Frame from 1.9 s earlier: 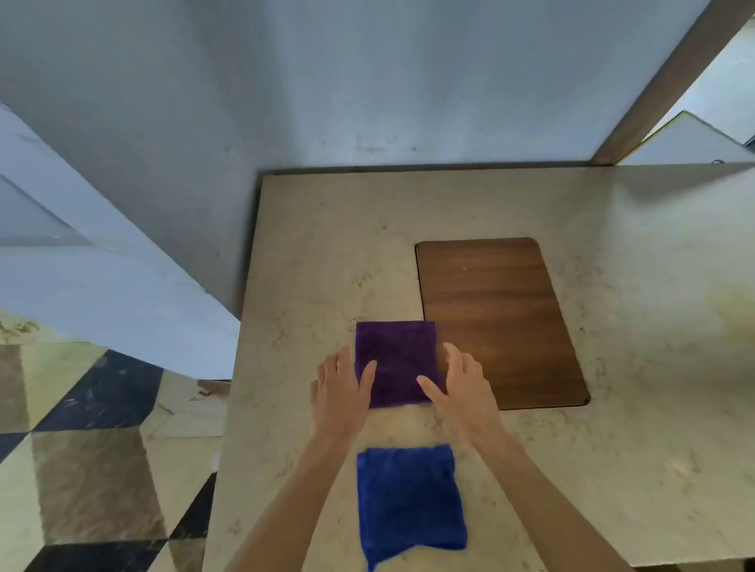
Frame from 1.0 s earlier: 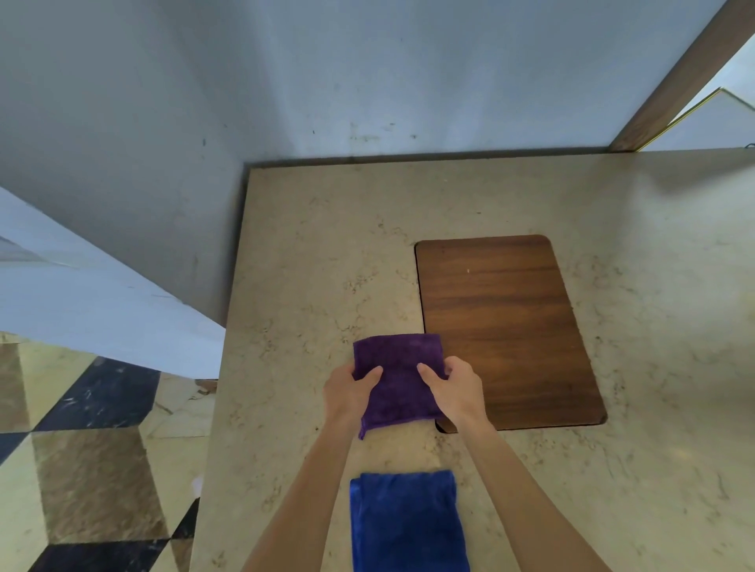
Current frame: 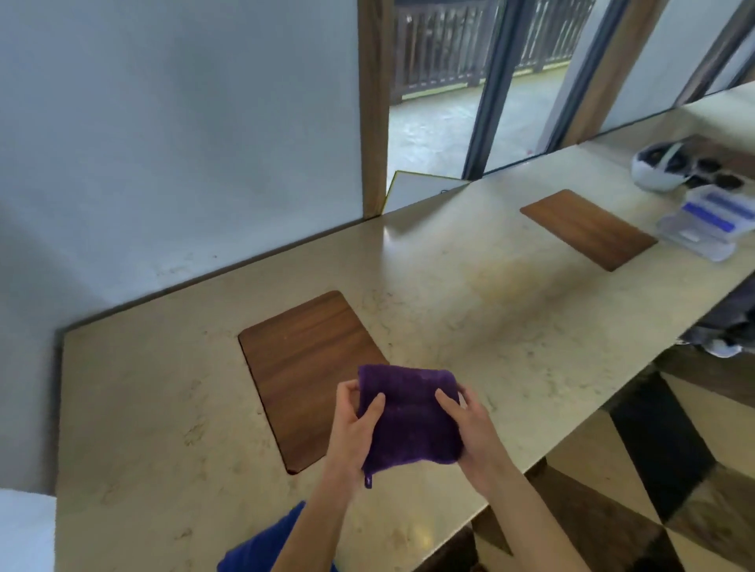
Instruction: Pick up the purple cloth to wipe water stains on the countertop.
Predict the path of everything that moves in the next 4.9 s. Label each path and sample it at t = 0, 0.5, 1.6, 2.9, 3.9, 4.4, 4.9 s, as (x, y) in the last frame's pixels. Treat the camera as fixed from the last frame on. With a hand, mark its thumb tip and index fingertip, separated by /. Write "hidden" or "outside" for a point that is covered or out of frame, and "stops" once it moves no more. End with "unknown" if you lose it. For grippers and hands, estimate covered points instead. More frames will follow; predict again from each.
purple cloth: (409, 416) (566, 382) (540, 304) (519, 304) (468, 268) (489, 269) (461, 239)
left hand: (383, 397)/(374, 389) (539, 368)/(525, 365) (520, 307)/(511, 308) (470, 318)/(448, 308) stops
right hand: (431, 394)/(433, 383) (582, 362)/(583, 346) (544, 288)/(542, 272) (511, 315)/(495, 302) (459, 277)/(445, 268) (487, 273)/(473, 267) (450, 236)/(440, 233)

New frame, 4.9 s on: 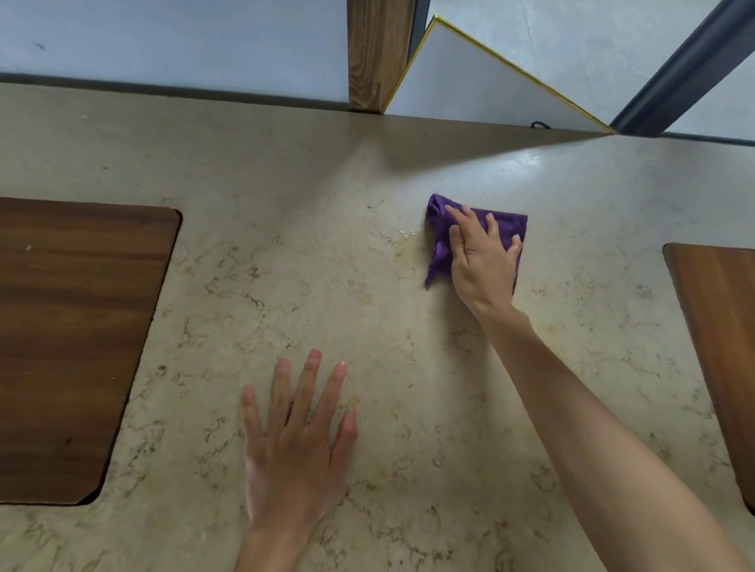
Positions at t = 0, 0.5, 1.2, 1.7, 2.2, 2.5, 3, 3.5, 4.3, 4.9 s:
purple cloth: (477, 243) (432, 261) (485, 457) (533, 285) (575, 326) (588, 416) (571, 486) (564, 264) (414, 298) (503, 457)
right hand: (456, 224)/(450, 206) (395, 258)/(389, 231) (450, 476)/(443, 429) (501, 289)/(500, 252) (547, 331)/(543, 292) (548, 426)/(551, 378) (525, 492)/(524, 441) (524, 262)/(529, 228) (378, 313)/(365, 280) (467, 466)/(457, 421)

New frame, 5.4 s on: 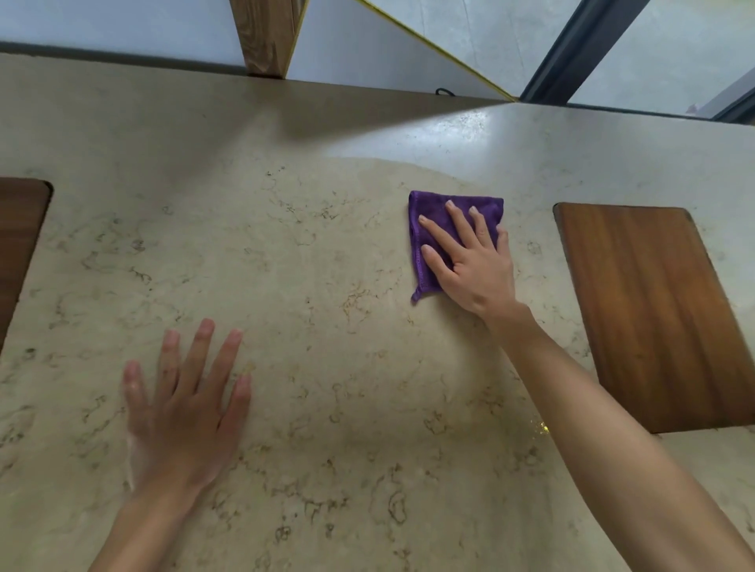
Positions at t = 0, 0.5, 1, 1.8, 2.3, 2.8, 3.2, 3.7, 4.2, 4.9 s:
purple cloth: (457, 241) (540, 416) (545, 436) (459, 407) (468, 467) (483, 252) (323, 220) (520, 225) (329, 210) (361, 426)
right hand: (428, 246)/(427, 214) (511, 428)/(508, 383) (503, 442)/(503, 398) (421, 424)/(419, 377) (424, 478)/(421, 431) (446, 247)/(453, 216) (293, 225)/(288, 196) (490, 213)/(496, 192) (289, 218)/(284, 190) (332, 435)/(342, 372)

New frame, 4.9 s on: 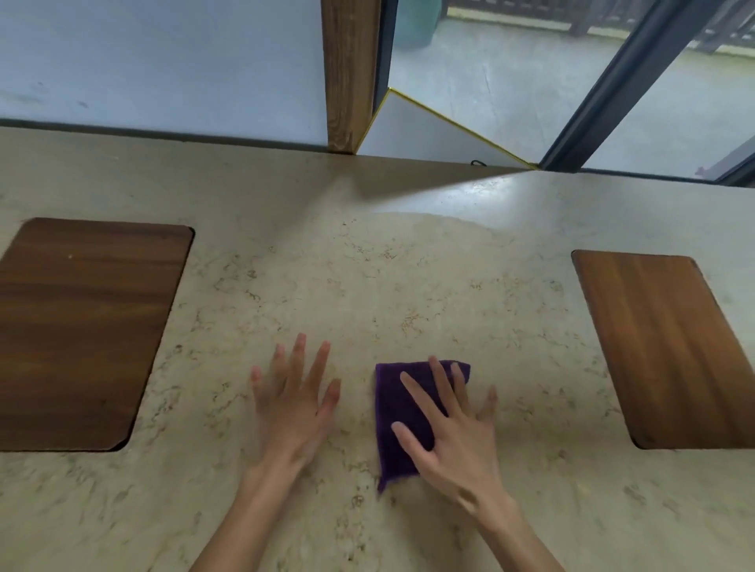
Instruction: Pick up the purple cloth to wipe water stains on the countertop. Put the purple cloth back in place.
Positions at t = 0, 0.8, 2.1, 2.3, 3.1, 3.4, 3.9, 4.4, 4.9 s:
purple cloth: (422, 415) (420, 412) outside outside outside outside outside outside outside
left hand: (333, 379)/(321, 338) (411, 398)/(391, 394) outside outside outside outside outside outside outside
right hand: (400, 421)/(407, 373) (439, 390)/(454, 394) outside outside outside outside outside outside outside

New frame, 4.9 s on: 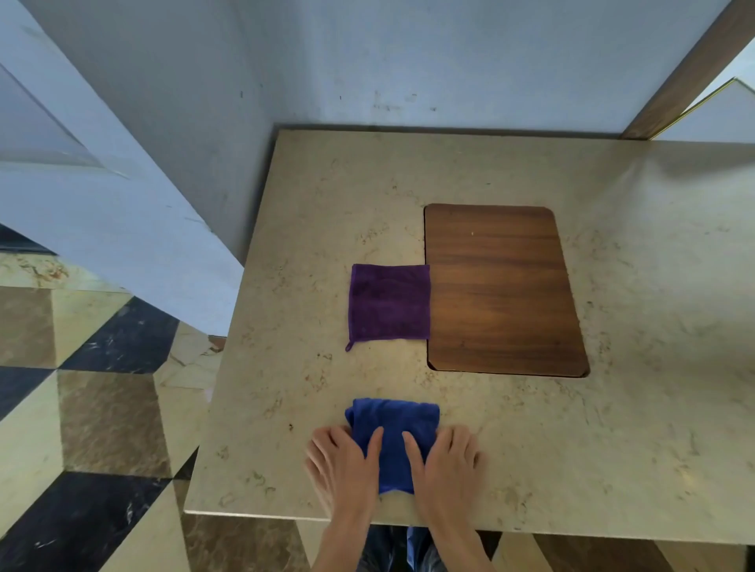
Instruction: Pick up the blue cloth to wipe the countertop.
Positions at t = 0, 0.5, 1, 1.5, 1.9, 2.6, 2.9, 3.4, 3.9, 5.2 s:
blue cloth: (393, 442) (391, 430) (501, 363) outside outside outside outside outside outside outside
left hand: (380, 438)/(350, 452) (368, 413)/(352, 426) (477, 325)/(457, 333) outside outside outside outside (731, 329)/(703, 298) (696, 337)/(674, 308) (688, 339)/(663, 311)
right hand: (411, 435)/(437, 460) (410, 415)/(423, 429) (546, 340)/(557, 353) outside outside outside outside outside outside/(751, 329) (752, 337)/(728, 312)

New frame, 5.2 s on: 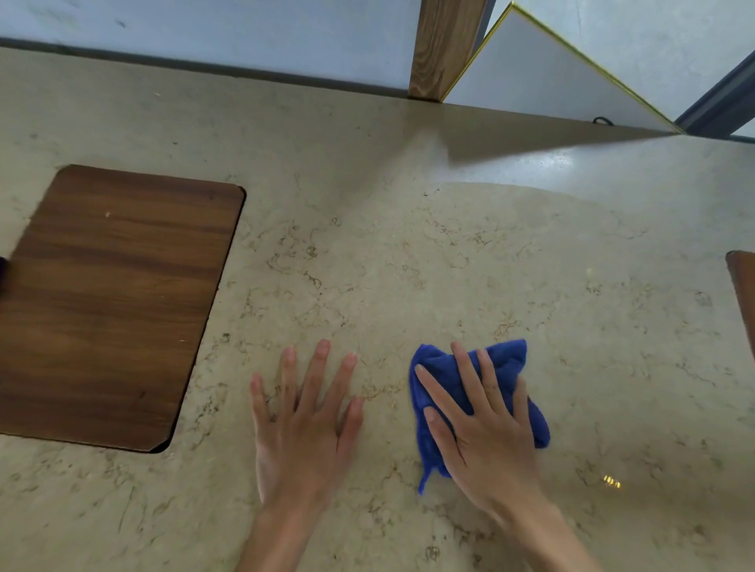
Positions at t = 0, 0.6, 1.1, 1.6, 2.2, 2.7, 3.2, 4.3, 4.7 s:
blue cloth: (475, 403) (412, 220) (427, 302) (459, 518) (476, 259) (562, 212) (640, 277) (535, 269) (512, 329)
right hand: (438, 408)/(429, 366) (375, 221)/(370, 193) (389, 315)/(384, 283) (415, 522)/(412, 468) (444, 256)/(438, 226) (532, 208)/(525, 183) (599, 276)/(599, 244) (499, 257)/(495, 226) (467, 339)/(462, 307)

